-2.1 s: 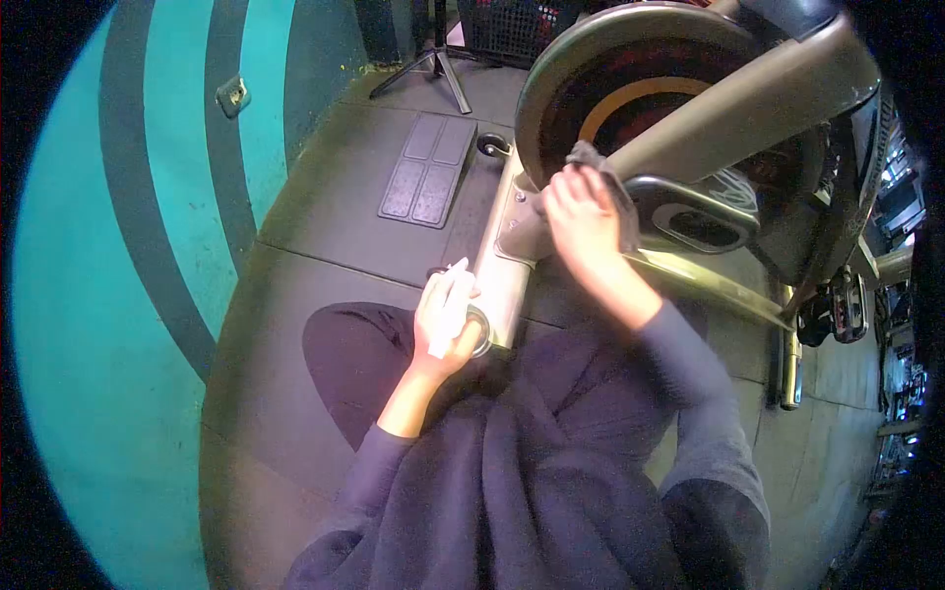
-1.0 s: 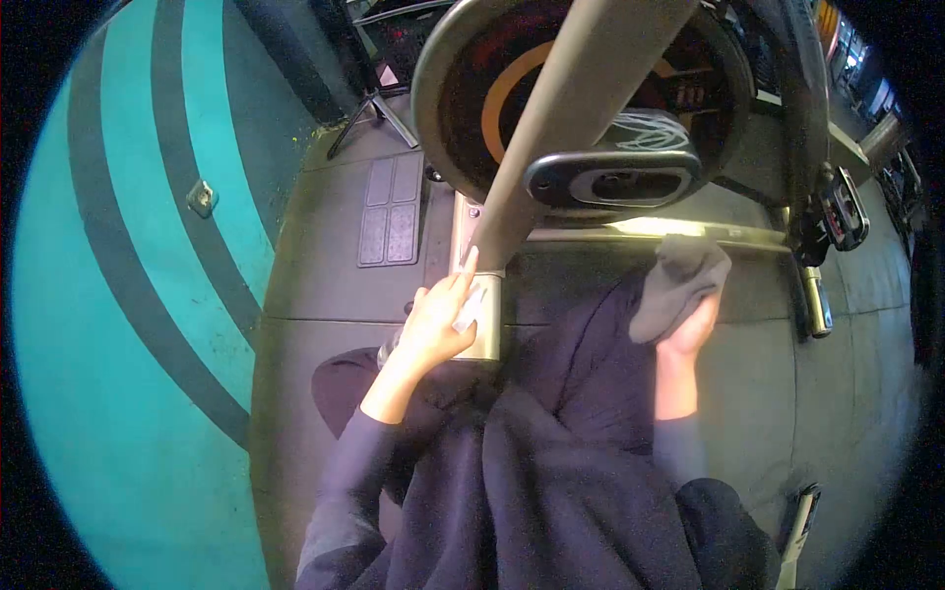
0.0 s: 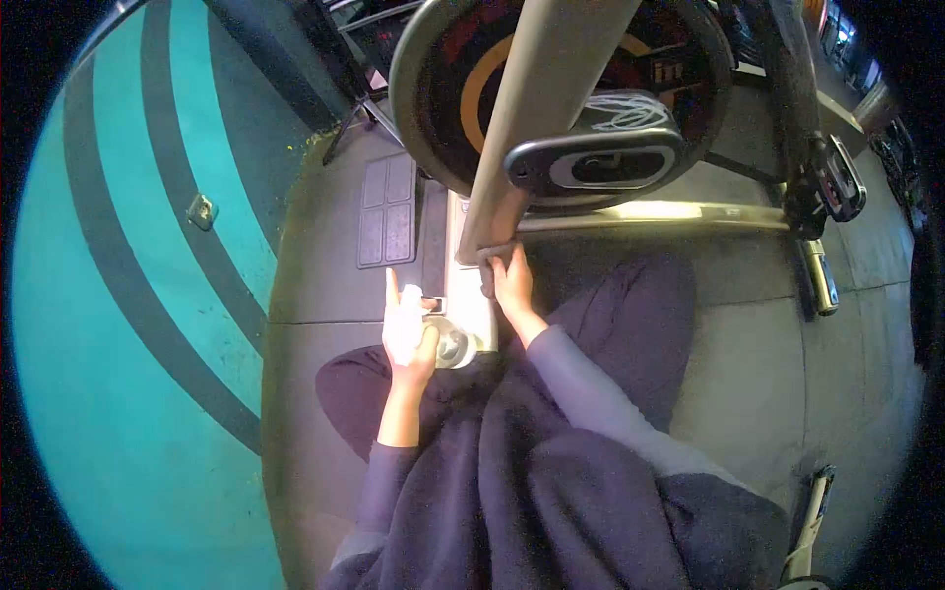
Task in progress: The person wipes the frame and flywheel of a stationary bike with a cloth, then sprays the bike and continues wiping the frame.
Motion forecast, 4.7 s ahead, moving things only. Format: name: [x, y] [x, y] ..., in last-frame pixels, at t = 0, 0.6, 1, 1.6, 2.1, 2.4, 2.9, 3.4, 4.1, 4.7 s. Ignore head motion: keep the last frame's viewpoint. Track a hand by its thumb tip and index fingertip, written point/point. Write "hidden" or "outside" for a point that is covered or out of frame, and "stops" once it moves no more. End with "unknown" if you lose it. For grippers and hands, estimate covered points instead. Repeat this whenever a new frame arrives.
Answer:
gray cleaning cloth: [492, 260] [503, 239] [494, 257] [492, 254] [486, 218] [495, 218] [482, 216] [495, 262] [488, 256] [484, 215]
left hand: [428, 326]/[411, 280] [431, 324]/[398, 270] [428, 322]/[401, 271] [432, 323]/[395, 267] [429, 328]/[395, 274] [432, 324]/[390, 271] stops
right hand: [491, 255]/[513, 237] [492, 237]/[522, 220] [489, 248]/[510, 242] [483, 261]/[519, 240] [490, 192]/[541, 196] [457, 226]/[539, 212] [484, 193]/[548, 205] [492, 257]/[507, 248] [477, 254]/[520, 239] [466, 210]/[545, 205]

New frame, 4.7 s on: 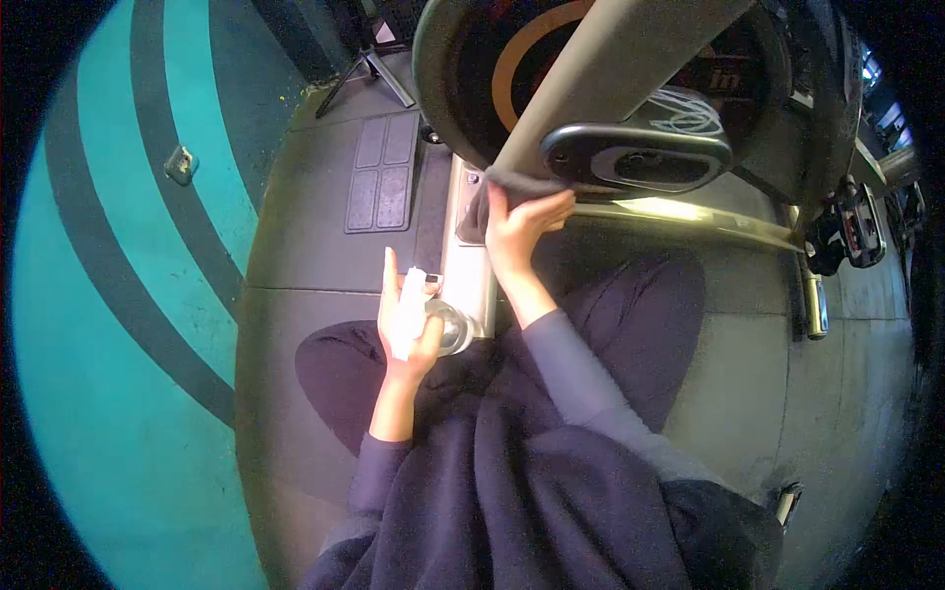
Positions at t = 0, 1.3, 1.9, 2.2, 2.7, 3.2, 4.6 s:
gray cleaning cloth: [499, 193] [486, 214] [494, 238] [519, 196] [500, 237] [764, 194] outside
right hand: [481, 185]/[566, 190] [473, 203]/[549, 207] [479, 236]/[514, 223] [523, 179]/[535, 182] [491, 238]/[507, 229] [861, 209]/[792, 125] unknown

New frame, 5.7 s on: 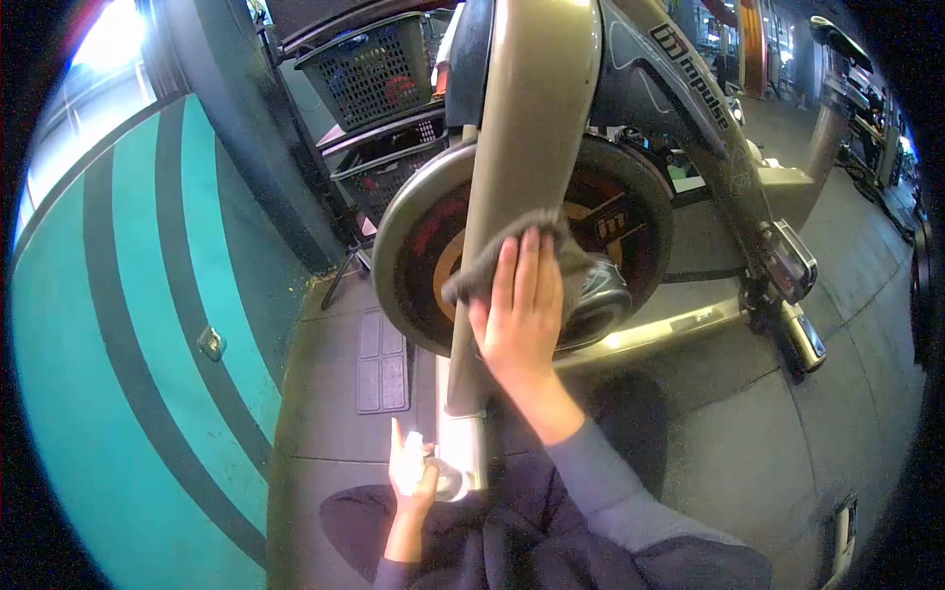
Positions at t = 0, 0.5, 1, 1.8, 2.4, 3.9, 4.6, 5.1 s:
gray cleaning cloth: [517, 261] [554, 92] [521, 273] [510, 262] [533, 128] [553, 70] outside [540, 44]
left hand: [427, 467]/[393, 421] [426, 468]/[391, 423] [427, 469]/[392, 424] [427, 470]/[391, 425] [426, 468]/[390, 425] [427, 468]/[391, 424] [423, 468]/[406, 440] [430, 466]/[419, 448]
right hand: [476, 296]/[507, 238] [454, 101]/[488, 12] [452, 299]/[462, 248] [449, 291]/[449, 241] [466, 177]/[460, 106] [471, 89]/[520, 0] outside [459, 89]/[451, 5]

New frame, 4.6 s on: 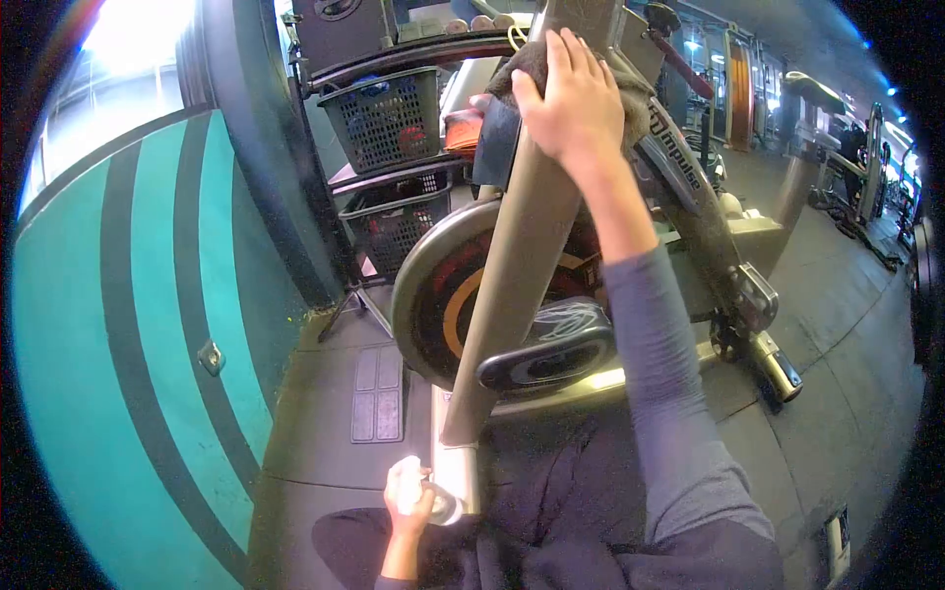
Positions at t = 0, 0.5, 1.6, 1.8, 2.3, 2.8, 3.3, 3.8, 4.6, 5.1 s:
gray cleaning cloth: [569, 86] [558, 131] [786, 210] [725, 28] [592, 27] outside outside [579, 21] [578, 20] outside
clear spray bottle with white trigger: [431, 496] [431, 498] [510, 167] [484, 219] [481, 428] [479, 450] [473, 448] [465, 453] stops
left hand: [423, 486]/[409, 459] [430, 485]/[421, 467] [522, 122]/[493, 36] [498, 194]/[470, 99] [492, 438]/[495, 392] [486, 456]/[479, 419] [482, 456]/[473, 420] [483, 464]/[480, 430] stops
right hand: [518, 76]/[553, 33] [496, 159]/[499, 94] [818, 234]/[794, 210] [685, 43]/[704, 11] [575, 55]/[584, 5] outside outside [553, 40]/outside [550, 38]/outside outside

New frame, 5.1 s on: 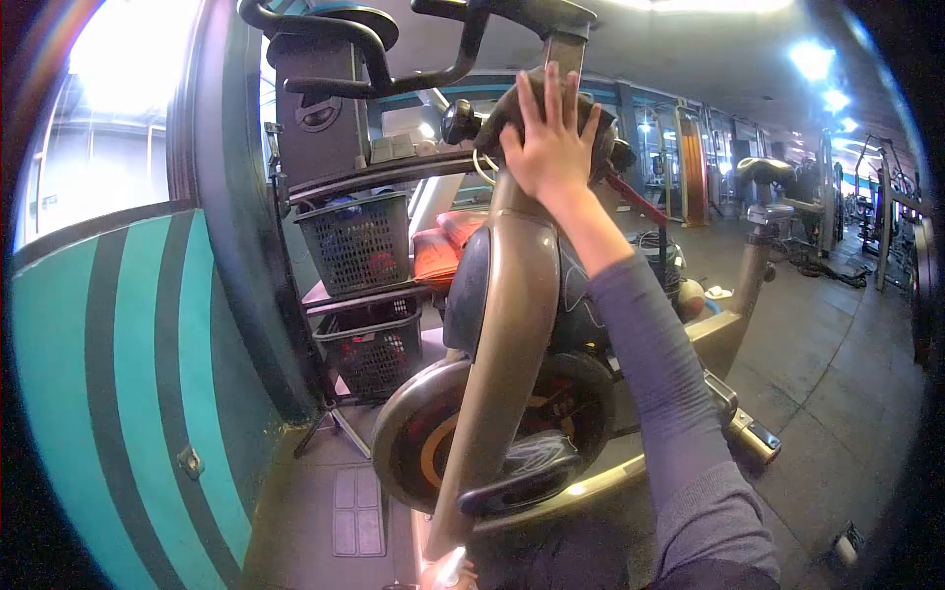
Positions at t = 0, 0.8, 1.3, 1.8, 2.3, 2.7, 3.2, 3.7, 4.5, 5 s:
gray cleaning cloth: [546, 125] [557, 143] [559, 186] [568, 114] [552, 200] [552, 120] [547, 195] [560, 139] [565, 140] [563, 126]
right hand: [508, 126]/[526, 72] [535, 145]/[562, 96] [532, 198]/[557, 146] [534, 90]/[571, 55] [528, 230]/[532, 171] [502, 112]/[532, 62] [521, 218]/[521, 159] [525, 146]/[547, 93] [539, 145]/[568, 102] [529, 123]/[556, 74]

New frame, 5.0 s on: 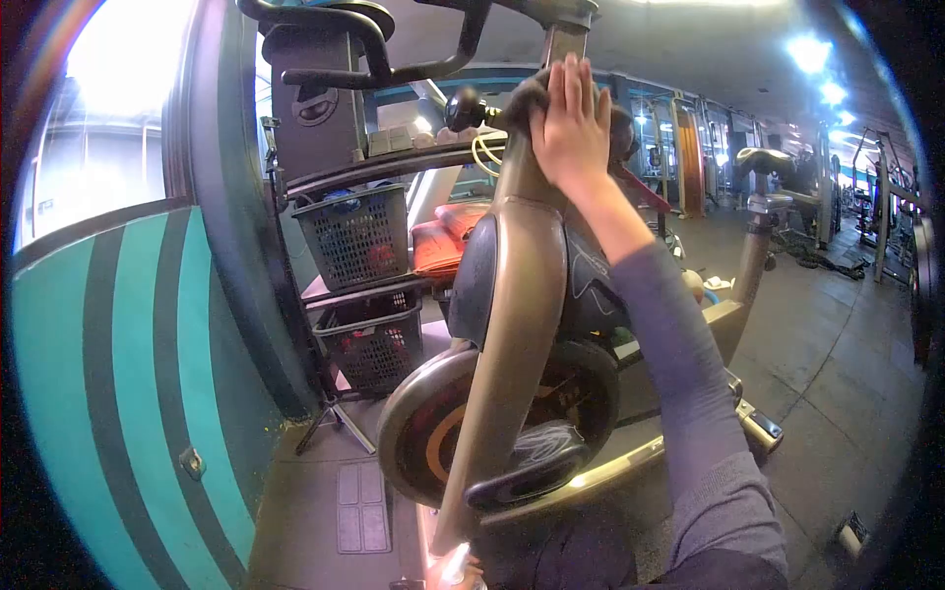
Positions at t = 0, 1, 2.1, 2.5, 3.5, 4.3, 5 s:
gray cleaning cloth: [567, 114] [563, 106] [565, 175] [574, 112] [566, 186] [564, 190] [568, 154]
right hand: [533, 110]/[560, 62] [528, 96]/[549, 49] [546, 196]/[571, 144] [548, 99]/[594, 73] [549, 207]/[546, 152] [548, 212]/[546, 160] [542, 173]/[544, 122]

